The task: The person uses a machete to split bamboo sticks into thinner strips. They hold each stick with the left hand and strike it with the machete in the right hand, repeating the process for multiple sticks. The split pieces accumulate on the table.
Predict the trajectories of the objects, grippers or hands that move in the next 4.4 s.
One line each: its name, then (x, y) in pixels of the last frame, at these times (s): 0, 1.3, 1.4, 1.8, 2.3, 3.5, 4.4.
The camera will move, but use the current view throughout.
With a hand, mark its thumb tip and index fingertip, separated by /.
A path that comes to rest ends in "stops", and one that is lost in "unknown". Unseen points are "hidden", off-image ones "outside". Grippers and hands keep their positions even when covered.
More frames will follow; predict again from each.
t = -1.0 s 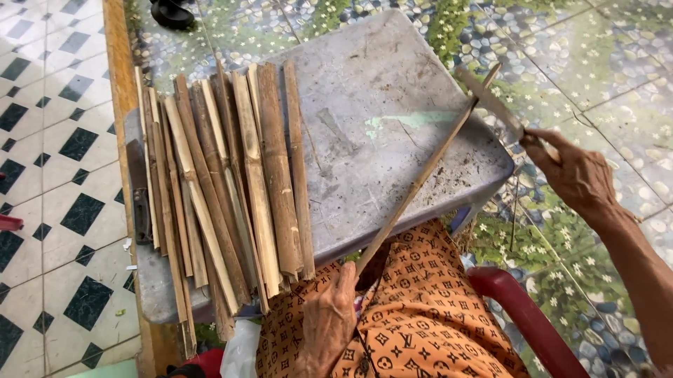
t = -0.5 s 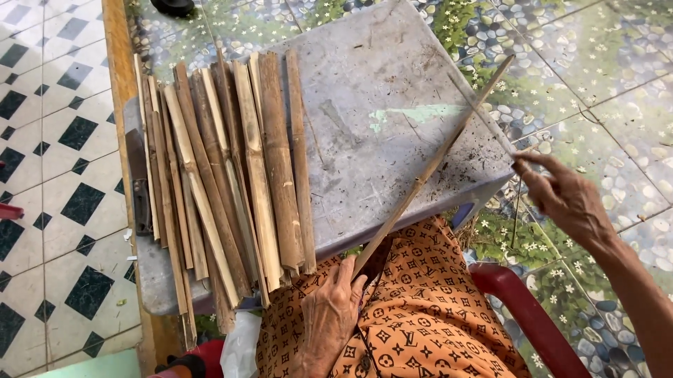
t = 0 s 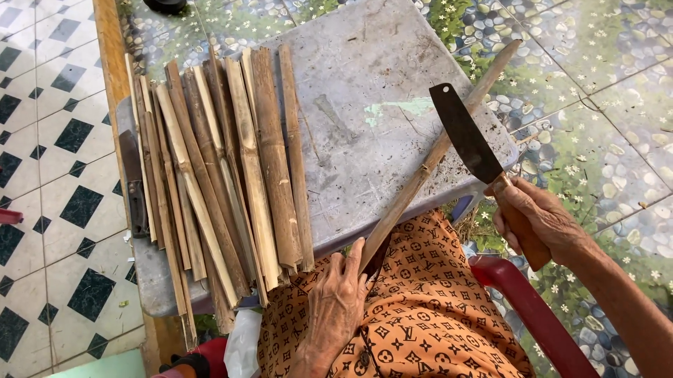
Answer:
machete with wooden handle: (490, 175) (501, 157) (477, 185) (476, 178) (482, 167) (492, 177) (505, 164)
long split bamboo stick: (436, 155) (447, 168) (447, 169) (446, 168) (447, 169) (452, 176) (450, 173)
left hand: (361, 275)/(358, 239) (355, 273)/(352, 248) (353, 273)/(352, 248) (356, 273)/(355, 249) (357, 272)/(354, 251) (380, 264)/(377, 238) (392, 262)/(382, 249)
right hand: (508, 191)/(490, 198) (538, 197)/(535, 172) (519, 215)/(510, 192) (521, 209)/(514, 192) (516, 196)/(510, 174) (519, 210)/(513, 203) (525, 195)/(527, 192)

